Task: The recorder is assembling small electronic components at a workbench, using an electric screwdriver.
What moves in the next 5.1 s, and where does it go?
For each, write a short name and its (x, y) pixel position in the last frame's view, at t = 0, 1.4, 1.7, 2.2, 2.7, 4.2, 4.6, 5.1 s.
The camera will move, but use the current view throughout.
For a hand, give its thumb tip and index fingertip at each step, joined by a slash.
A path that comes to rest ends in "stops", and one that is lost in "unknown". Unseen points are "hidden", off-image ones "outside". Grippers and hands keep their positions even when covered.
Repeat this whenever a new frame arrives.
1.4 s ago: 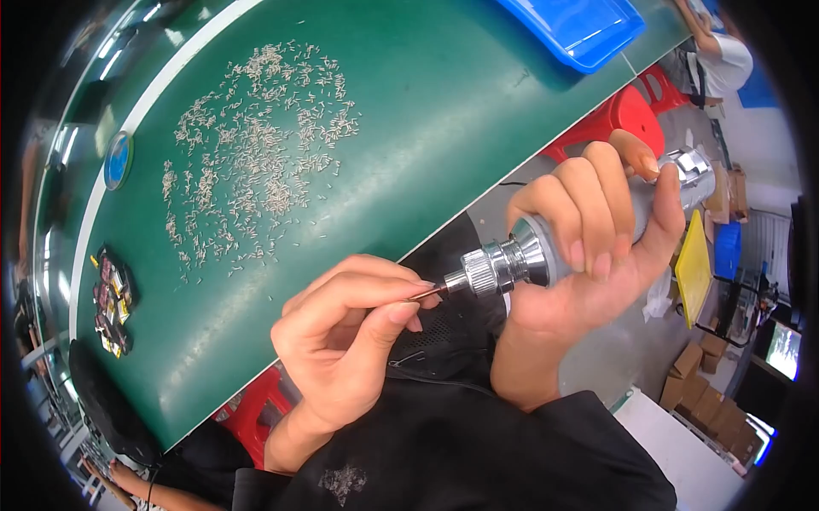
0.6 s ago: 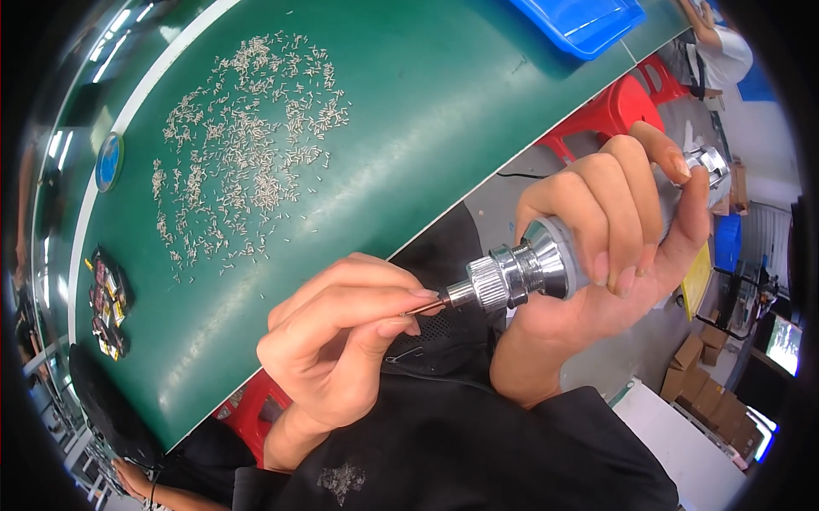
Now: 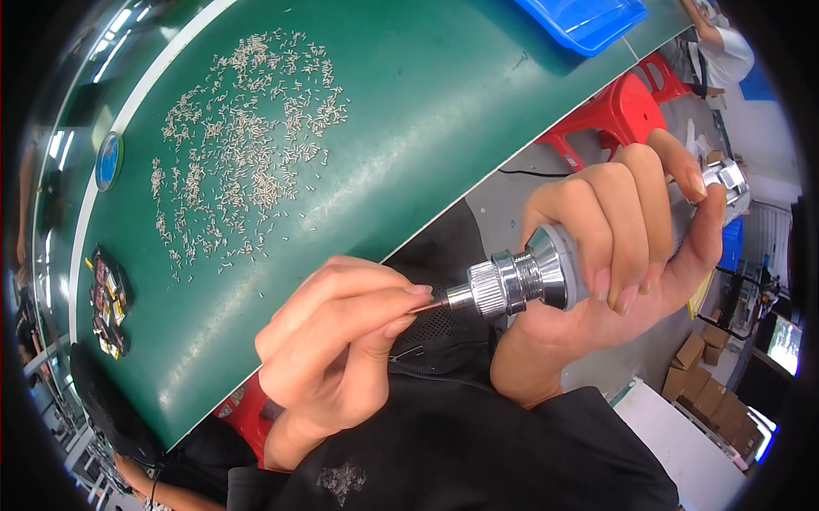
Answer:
silver-grey electric screwdriver: (608, 249) (600, 145) (551, 117) (554, 102) (539, 109) (566, 172) (559, 170) (637, 117)
small black component with red label: hidden outside outside outside outside (515, 111) (518, 108) (499, 126)
left hand: (412, 307)/(409, 290) (292, 276)/(246, 249) (215, 27)/(217, 14) outside outside (440, 150)/(473, 123) (430, 175)/(465, 130) (430, 198)/(452, 153)
right hand: (720, 195)/(697, 185) (642, 111)/(624, 109) (572, 87)/(554, 89) (559, 92)/(531, 98) (539, 89)/(520, 95) (544, 155)/(533, 158) (541, 161)/(527, 159) (704, 92)/(677, 79)

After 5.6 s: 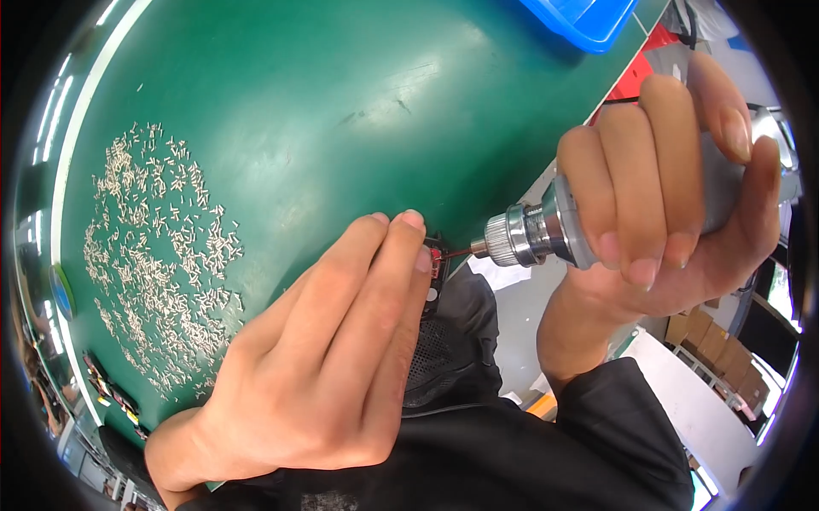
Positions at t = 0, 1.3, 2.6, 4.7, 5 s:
silver-grey electric screwdriver: (646, 204) (573, 205) (517, 208) (566, 284) (560, 263)
small black component with red label: (433, 271) (123, 442) hidden hidden hidden
left hand: (358, 309)/(396, 250) (159, 406)/(126, 384) (139, 358)/(131, 354) (357, 374)/(351, 386) (326, 368)/(325, 381)
right hand: (772, 165)/(744, 149) (692, 123)/(659, 123) (599, 102)/(570, 123) (634, 207)/(614, 226) (580, 192)/(548, 221)

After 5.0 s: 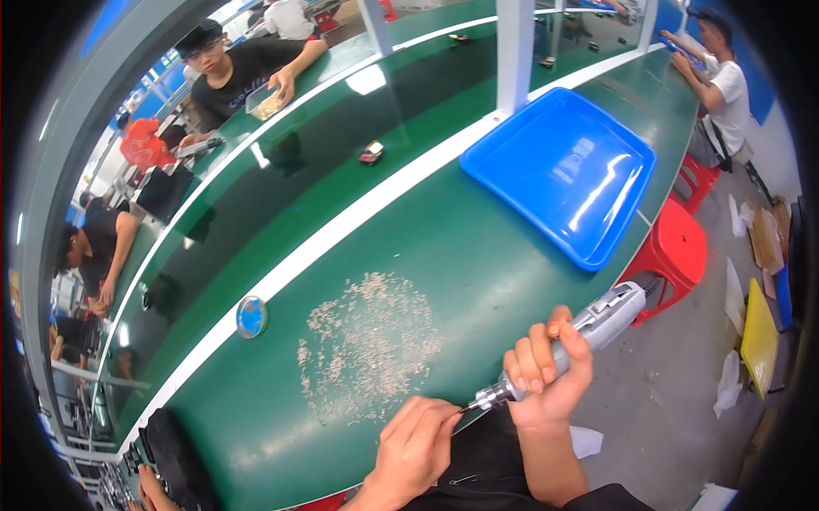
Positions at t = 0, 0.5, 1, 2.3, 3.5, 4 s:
silver-grey electric screwdriver: (563, 347) (558, 329) (564, 322) hidden (574, 367) (595, 327)
small black component with red label: (371, 153) (371, 153) (354, 169) hidden (523, 350) (519, 357)
left hand: (455, 414)/(457, 414) (382, 303)/(384, 298) (357, 176)/(340, 157) (580, 312)/(570, 305) (489, 375)/(508, 348) (484, 379)/(501, 358)
right hand: (569, 323)/(556, 332) (565, 306)/(555, 313) (552, 322)/(544, 321) (622, 306)/(608, 318) (565, 359)/(551, 363) (660, 277)/(608, 295)

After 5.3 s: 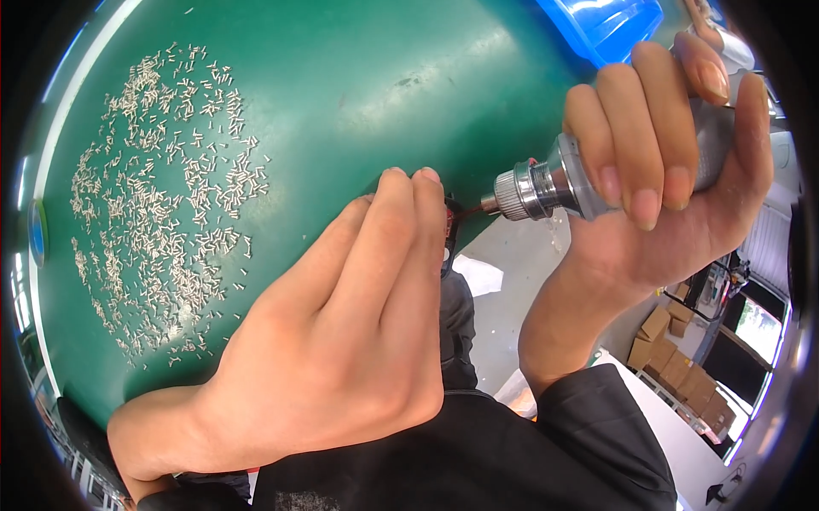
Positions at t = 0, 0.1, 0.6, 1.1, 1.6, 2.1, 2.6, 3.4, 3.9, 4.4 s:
silver-grey electric screwdriver: (640, 160) (642, 165) (675, 218) (669, 174) (562, 127) (558, 143) (559, 143) (540, 390) (531, 393) (542, 365)
small black component with red label: (449, 230) (447, 233) (448, 226) (151, 370) (85, 406) stops
tiny silver screw: hidden hidden hidden hidden hidden hidden hidden (272, 445) (289, 440) (298, 395)
left hand: (365, 276)/(403, 220) (369, 273)/(403, 221) (387, 255)/(419, 204) (334, 320)/(335, 276) (121, 383)/(104, 367) (127, 359)/(121, 347) (129, 412)/(141, 410) (259, 452)/(271, 431) (274, 448)/(291, 425) (293, 385)/(285, 386)

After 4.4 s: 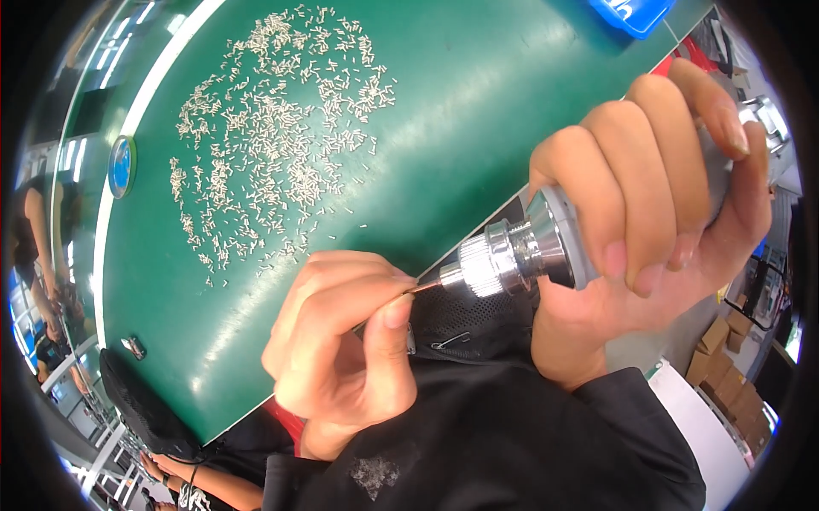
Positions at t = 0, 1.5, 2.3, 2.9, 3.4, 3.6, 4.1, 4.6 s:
silver-grey electric screwdriver: (633, 211) (619, 99) (631, 156) (610, 200) (613, 184) (712, 156) (673, 97) (660, 95)
small black component with red label: hidden outside (511, 105) (517, 146) (519, 162) (516, 171) (522, 177) (527, 160)
left hand: (401, 283)/(394, 279) outside (463, 135)/(510, 73) (474, 169)/(516, 134) (478, 188)/(515, 140) (474, 196)/(504, 148) (460, 209)/(499, 149) (474, 202)/(505, 146)
right hand: (750, 151)/(730, 145) (610, 99)/(586, 106) (633, 137)/(620, 150) (588, 168)/(570, 184) (598, 166)/(586, 179) (730, 139)/(708, 146) unknown

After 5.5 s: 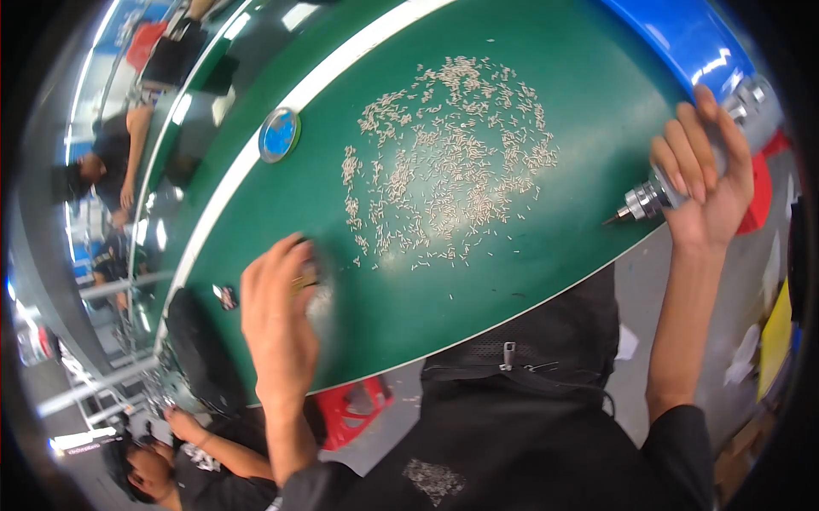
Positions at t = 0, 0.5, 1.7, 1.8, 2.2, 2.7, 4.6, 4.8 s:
silver-grey electric screwdriver: (701, 160) (673, 174) (698, 218) (703, 231) (695, 265) (692, 275) (694, 183) (702, 181)
small black component with red label: (305, 266) (242, 306) (242, 306) (242, 306) (242, 306) (242, 306) hidden hidden
tiny silver screw: hidden hidden (513, 297) (537, 305) (550, 323) (548, 321) hidden hidden
left hand: (302, 290)/(303, 246) (334, 279)/(337, 258) (498, 291)/(502, 284) (526, 301)/(521, 293) (551, 316)/(540, 320) (541, 316)/(551, 323) outside outside
right hand: (726, 116)/(708, 111) (698, 123)/(688, 128) (739, 162)/(709, 138) (773, 212)/(750, 176) (779, 253)/(757, 231) (767, 221)/(753, 227) (698, 163)/(691, 166) (697, 165)/(687, 167)

